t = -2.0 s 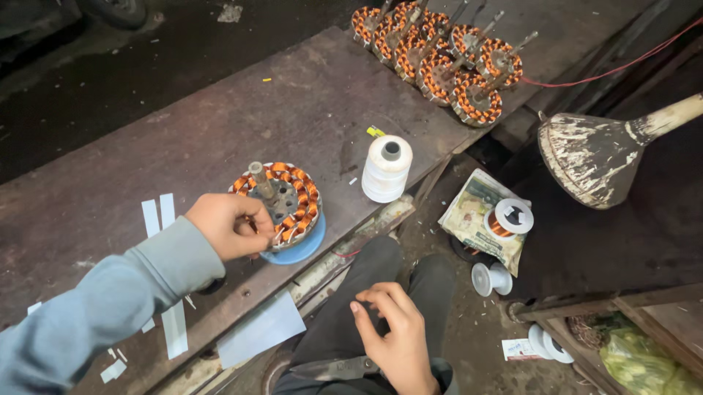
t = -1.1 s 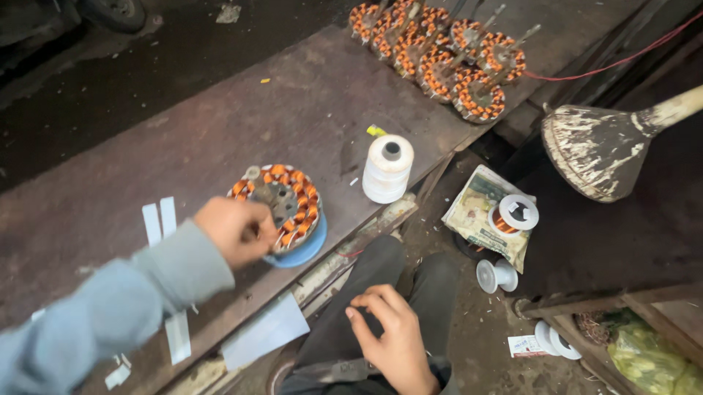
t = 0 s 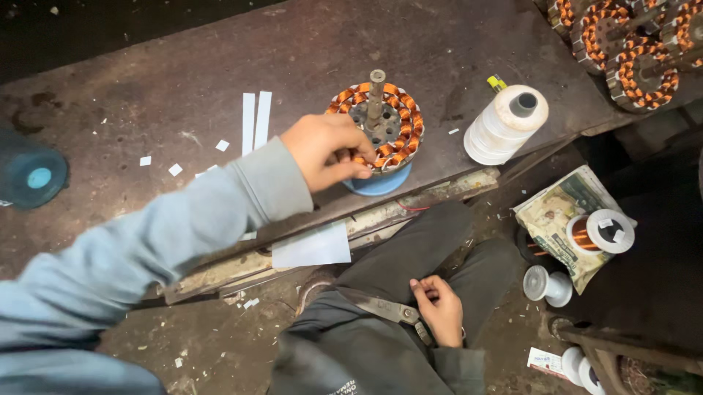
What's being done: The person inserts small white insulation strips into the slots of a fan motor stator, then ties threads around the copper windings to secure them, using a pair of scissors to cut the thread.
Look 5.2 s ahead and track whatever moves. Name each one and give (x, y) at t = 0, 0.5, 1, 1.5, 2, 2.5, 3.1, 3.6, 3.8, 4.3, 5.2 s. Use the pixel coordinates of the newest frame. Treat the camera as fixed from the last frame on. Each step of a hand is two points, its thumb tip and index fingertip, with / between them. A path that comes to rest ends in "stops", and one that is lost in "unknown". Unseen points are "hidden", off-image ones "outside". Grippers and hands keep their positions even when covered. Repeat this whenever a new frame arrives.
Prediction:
left hand: (363, 175)/(367, 159) (368, 154)/(368, 148) (291, 86)/(296, 79) (365, 165)/(364, 156) (366, 160)/(368, 153) (366, 159)/(368, 152) (359, 158)/(361, 152) (355, 148)/(358, 142) (348, 149)/(356, 133) (331, 148)/(337, 131) (348, 145)/(356, 130)
right hand: (413, 282)/(421, 287) (414, 282)/(423, 289) (415, 282)/(424, 288) (415, 281)/(423, 286) (416, 280)/(423, 286) (416, 279)/(425, 286) (384, 189)/(393, 183) (357, 162)/(366, 153) (359, 160)/(362, 162) (373, 150)/(381, 150) (373, 166)/(383, 161)

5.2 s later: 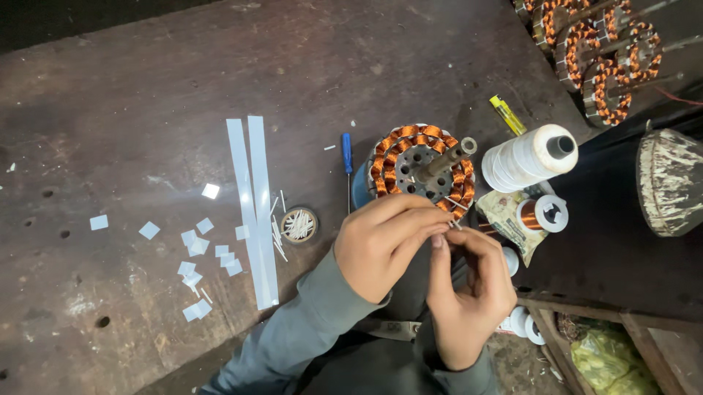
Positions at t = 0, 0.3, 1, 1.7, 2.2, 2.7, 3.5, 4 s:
small white insulation paper square: (454, 225) (445, 239) (446, 228) hidden hidden hidden hidden hidden
left hand: (427, 227)/(439, 211) (420, 224)/(428, 213) (437, 249)/(452, 234) (454, 284)/(460, 268) (466, 264)/(464, 263) (411, 236)/(418, 217) (404, 239)/(425, 208) (422, 239)/(434, 219)
right hand: (441, 240)/(454, 236) (444, 248)/(461, 245) (436, 241)/(456, 234) (436, 237)/(456, 233) (430, 220)/(449, 229) (421, 234)/(451, 219) (427, 237)/(463, 234) (445, 255)/(477, 257)

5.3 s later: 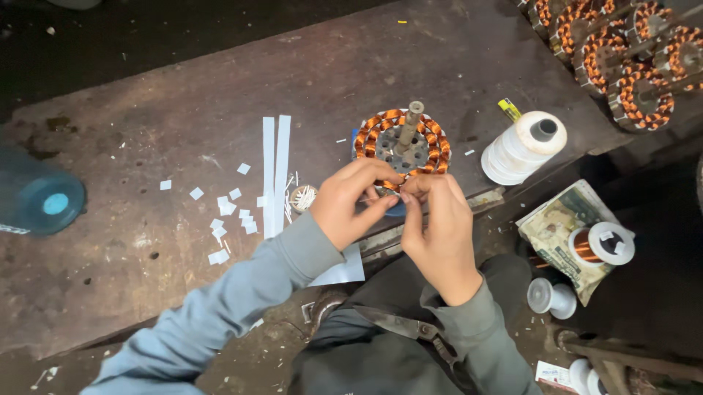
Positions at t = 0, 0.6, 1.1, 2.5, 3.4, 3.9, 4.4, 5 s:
small white insulation paper square: (247, 222) (247, 222) (247, 222) (247, 222) (247, 222) (247, 222) (287, 245) (342, 277)
left hand: (390, 201)/(394, 178) (391, 207)/(392, 186) (387, 198)/(389, 172) (395, 191)/(398, 183) (323, 206)/(318, 191) (258, 270)/(249, 248) (282, 284)/(278, 268) (330, 285)/(332, 268)
right hand: (409, 195)/(415, 189) (410, 184)/(428, 175) (405, 187)/(433, 171) (407, 200)/(445, 195) (427, 227)/(453, 217) (383, 259)/(394, 250) (328, 293)/(330, 278) (346, 289)/(348, 273)

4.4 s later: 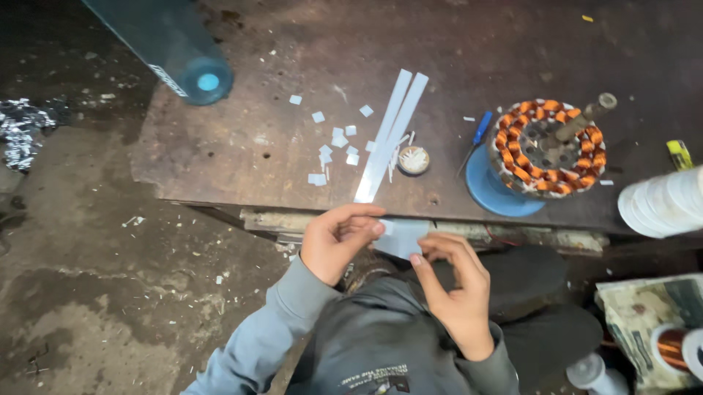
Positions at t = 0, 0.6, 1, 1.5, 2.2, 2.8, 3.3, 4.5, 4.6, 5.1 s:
small white insulation paper square: (389, 196) (432, 250) (452, 245) (468, 241) (493, 249) (573, 216) hidden hidden hidden hidden
left hand: (377, 229)/(379, 215) (422, 250)/(428, 237) (435, 248)/(441, 237) (454, 241)/(469, 230) (488, 242)/(488, 239) (549, 230)/(552, 207) (564, 198)/(570, 192) (582, 177)/(579, 172) (582, 175)/(579, 170) (582, 170)/(576, 167)
right hand: (418, 257)/(426, 244) (443, 259)/(455, 245) (465, 249)/(475, 241) (479, 249)/(491, 235) (503, 254)/(512, 251) (594, 226)/(595, 217) (571, 211)/(578, 193) (567, 202)/(575, 200) (565, 199)/(574, 195) (556, 204)/(562, 199)

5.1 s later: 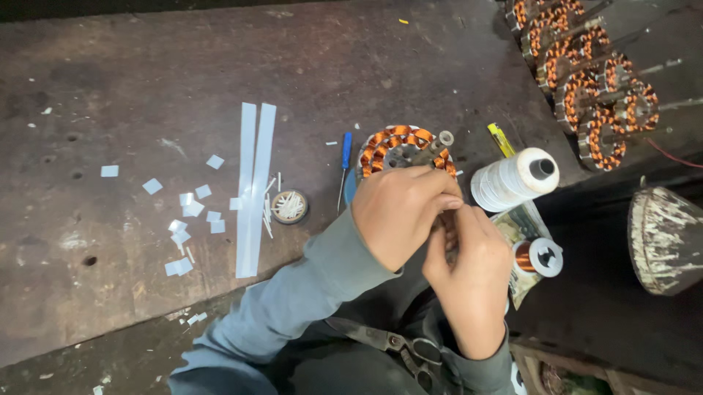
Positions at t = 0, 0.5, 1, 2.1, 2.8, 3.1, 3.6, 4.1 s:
left hand: (458, 202)/(451, 198) (446, 202)/(446, 197) (444, 211)/(441, 204) (439, 205)/(441, 197) (414, 218)/(418, 206) (415, 225)/(418, 216) (424, 237)/(429, 219) (210, 270)/(203, 251)
right hand: (441, 228)/(445, 221) (439, 226)/(446, 225) (441, 219)/(445, 221) (445, 221)/(450, 227) (439, 217)/(447, 223) (441, 215)/(454, 223) (453, 253)/(455, 253) (405, 280)/(405, 278)

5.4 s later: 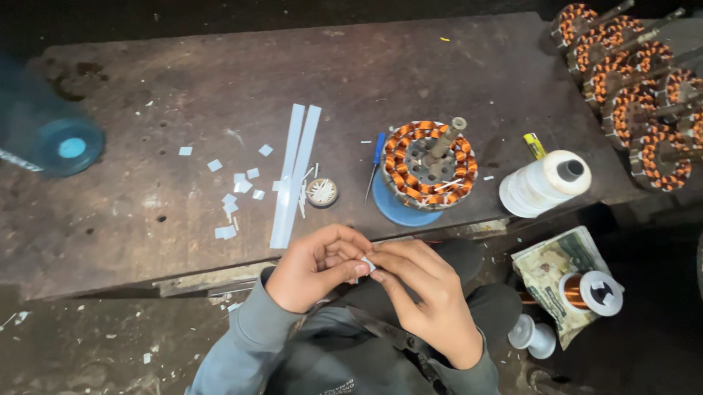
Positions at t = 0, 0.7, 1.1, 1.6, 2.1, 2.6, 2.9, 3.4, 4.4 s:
small white insulation paper square: (368, 264) (397, 261) (414, 253) (429, 250) (460, 228) (446, 217) (458, 220) (450, 196) hidden
left hand: (362, 268)/(366, 246) (387, 262)/(396, 249) (408, 249)/(412, 244) (416, 249)/(429, 237) (449, 209)/(450, 197) (476, 168)/(477, 160) (472, 165)/(468, 160) (457, 162)/(457, 162) (457, 167)/(459, 165)
right hand: (378, 276)/(376, 257) (404, 260)/(411, 252) (422, 253)/(429, 248) (443, 255)/(429, 253) (465, 237)/(470, 234) (452, 223)/(461, 219) (462, 224)/(472, 219) (458, 201)/(467, 192) (444, 189)/(458, 182)

